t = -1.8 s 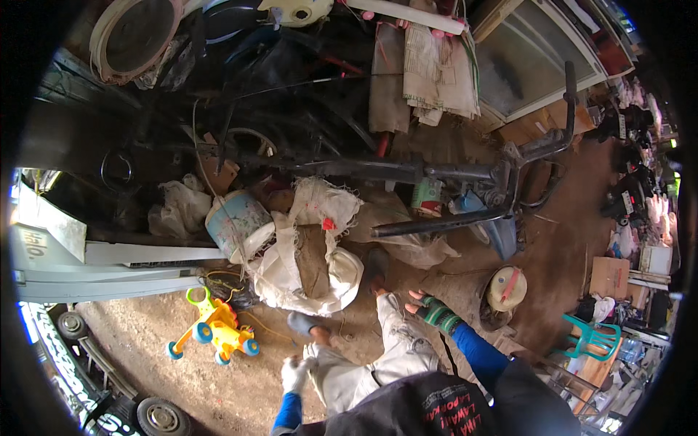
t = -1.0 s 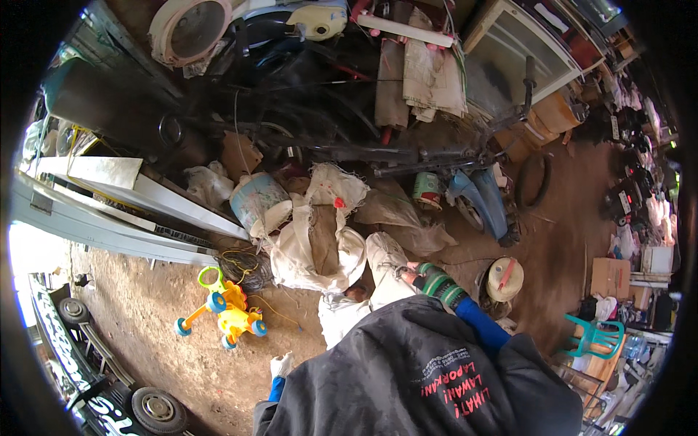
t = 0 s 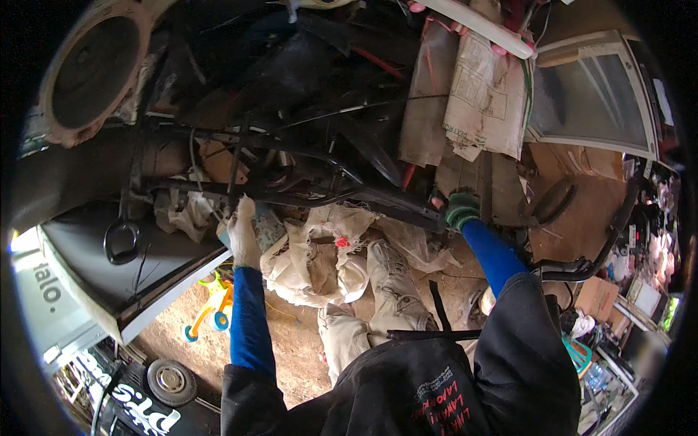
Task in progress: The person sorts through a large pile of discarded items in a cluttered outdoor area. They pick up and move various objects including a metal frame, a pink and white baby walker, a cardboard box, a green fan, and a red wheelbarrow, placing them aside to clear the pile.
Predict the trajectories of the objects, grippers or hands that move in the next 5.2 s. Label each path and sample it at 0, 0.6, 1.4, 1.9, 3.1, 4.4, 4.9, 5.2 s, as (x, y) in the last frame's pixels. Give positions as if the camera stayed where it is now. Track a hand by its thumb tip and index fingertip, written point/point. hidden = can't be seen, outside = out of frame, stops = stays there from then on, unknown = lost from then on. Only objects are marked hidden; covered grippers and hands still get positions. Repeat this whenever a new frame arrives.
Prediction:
black metal frame with handlebars: (338, 185) (343, 187) (343, 179) (342, 170) (342, 170) (349, 168) (337, 179) (327, 173)
left hand: (242, 199)/(248, 206) (248, 186)/(251, 193) (243, 194)/(245, 192) (338, 186)/(323, 184) (384, 89)/(386, 94) (330, 206)/(305, 204) (264, 193)/(268, 194) (271, 190)/(270, 188)
right hand: (435, 202)/(456, 200) (446, 200)/(462, 211) (445, 214)/(459, 220) (402, 134)/(418, 144) (414, 158)/(409, 161) (409, 180)/(419, 175) (442, 232)/(454, 222) (453, 245)/(463, 225)

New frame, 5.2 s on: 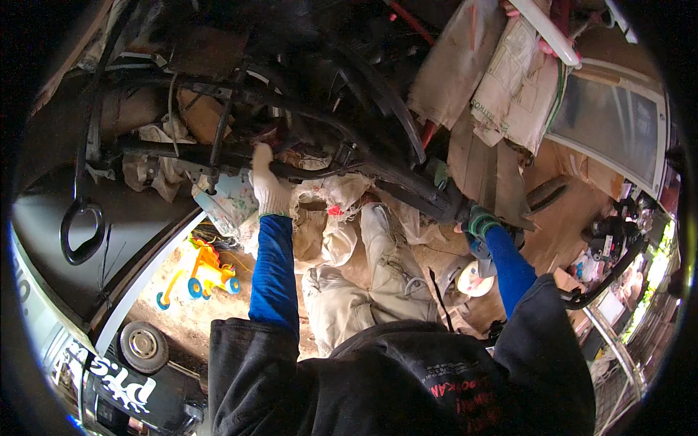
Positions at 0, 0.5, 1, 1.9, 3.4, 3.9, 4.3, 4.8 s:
black metal frame with handlebars: (351, 142) (352, 147) (332, 150) (348, 149) (348, 154) (309, 144) (307, 149) (303, 148)
left hand: (265, 148)/(262, 145) (271, 158)/(263, 159) (273, 166)/(269, 162) (265, 169)/(266, 164) (263, 171)/(265, 167) (273, 172)/(270, 171) stops
right hand: (455, 229)/(465, 209) (455, 235)/(466, 214) (448, 224)/(450, 207) (419, 145)/(422, 148) (409, 168)/(412, 168) (392, 203)/(408, 182) (392, 198)/(408, 176) (391, 202)/(408, 173)

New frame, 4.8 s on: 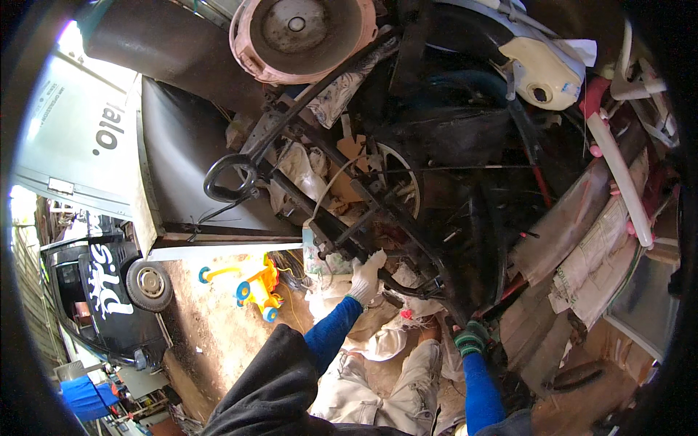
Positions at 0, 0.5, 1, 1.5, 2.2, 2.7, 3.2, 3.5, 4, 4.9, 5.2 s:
black metal frame with handlebars: (425, 251) (425, 259) (432, 280) (418, 267) (429, 278) (427, 284) (427, 282) (426, 279) (426, 274) (432, 277) (428, 271)
left hand: (381, 254)/(377, 253) (372, 262)/(375, 253) (370, 256)/(373, 253) (369, 260)/(373, 255) (369, 263)/(371, 259) (368, 264)/(371, 262) (371, 266)/(372, 263) (370, 263)/(372, 262) (374, 267)/(372, 258) (371, 260)/(372, 257) (369, 259)/(373, 254)
right hand: (454, 329)/(480, 312) (474, 306)/(481, 298) (481, 300)/(489, 298) (471, 303)/(478, 301) (478, 303)/(481, 305) (474, 304)/(474, 309) (474, 304)/(474, 310) (473, 304)/(475, 309) (474, 308)/(482, 314) (485, 297)/(484, 297) (493, 304)/(491, 304)

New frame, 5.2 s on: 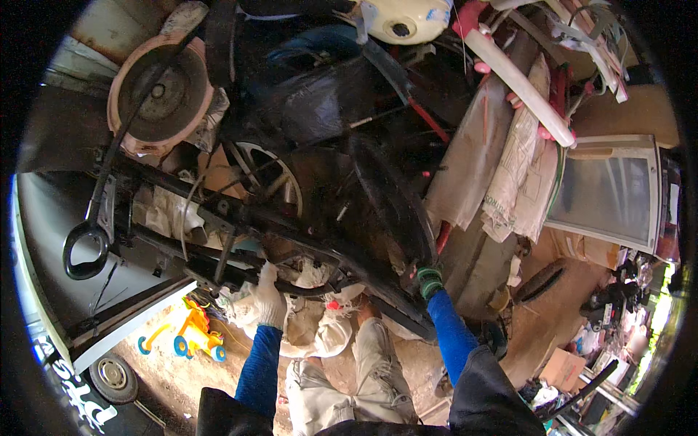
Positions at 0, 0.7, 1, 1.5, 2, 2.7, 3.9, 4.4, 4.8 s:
black metal frame with handlebars: (333, 255) (342, 241) (343, 237) (348, 241) (349, 231) (351, 236) (360, 224) (344, 230) (362, 239)
left hand: (265, 271)/(269, 262) (275, 246)/(268, 247) (273, 244)/(268, 242) (279, 237)/(270, 237) (284, 230)/(273, 228) (289, 238)/(273, 238) (434, 217)/(406, 188) (426, 203)/(402, 199) (412, 152)/(370, 149)
right hand: (417, 259)/(415, 259) (424, 266)/(422, 269) (430, 269)/(425, 274) (429, 272)/(425, 276) (420, 264)/(417, 267) (415, 280)/(424, 277) (515, 99)/(522, 90) (561, 54)/(530, 32) unknown

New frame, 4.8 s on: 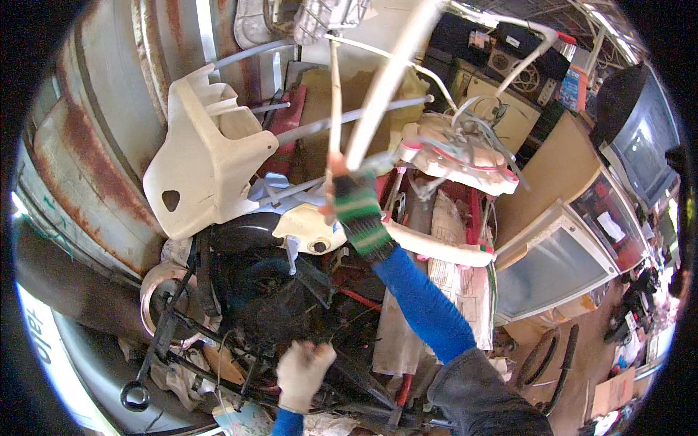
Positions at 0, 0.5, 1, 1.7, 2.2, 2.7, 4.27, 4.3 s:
pink and white baby walker: (447, 196) (447, 196) (447, 196) (444, 191) (445, 188) (443, 203) (442, 233) (441, 233)
white tubular frame: (365, 93) (297, 80) (283, 67) (286, 80) (274, 93) (274, 101) (350, 45) (349, 43)
left hand: (330, 351)/(312, 350) (257, 93)/(221, 84) (210, 56)/(182, 60) (199, 72)/(173, 66) (200, 69)/(170, 63) (203, 71)/(171, 70) (197, 96)/(174, 87) (196, 95)/(174, 87)
right hand: (333, 153)/(334, 172) (215, 142)/(220, 135) (187, 161)/(195, 140) (497, 172)/(505, 175) (480, 163)/(476, 169) (482, 194)/(484, 200) (426, 250)/(437, 250) (427, 246)/(438, 247)

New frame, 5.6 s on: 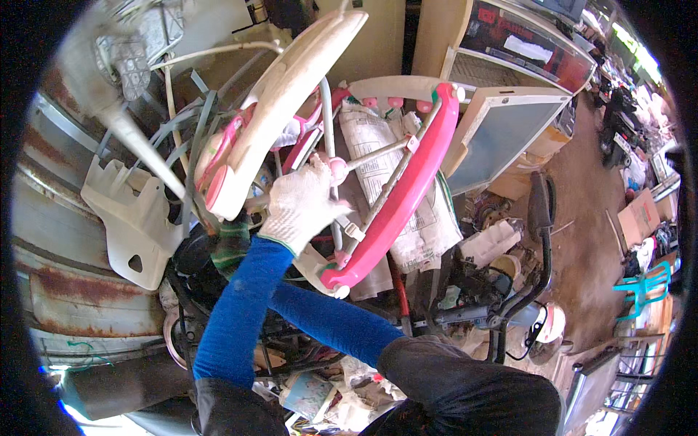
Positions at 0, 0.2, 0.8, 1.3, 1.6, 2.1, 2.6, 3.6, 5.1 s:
pink and white baby walker: (333, 158) (335, 154) (331, 163) (331, 161) (340, 178) (330, 183) (299, 182) (328, 321) hidden
left hand: (347, 198)/(323, 177) (339, 190)/(317, 175) (341, 234)/(316, 222) (357, 253)/(335, 253) (374, 261)/(360, 251) (356, 270)/(345, 258) (297, 291)/(279, 279) (377, 435)/(344, 429) unknown
right hand: (223, 236)/(225, 233) (231, 260)/(231, 258) (419, 199)/(414, 201) (444, 210)/(429, 203) (447, 211)/(442, 201) (434, 174)/(428, 173) (411, 165)/(424, 155) (583, 288)/(531, 234) outside

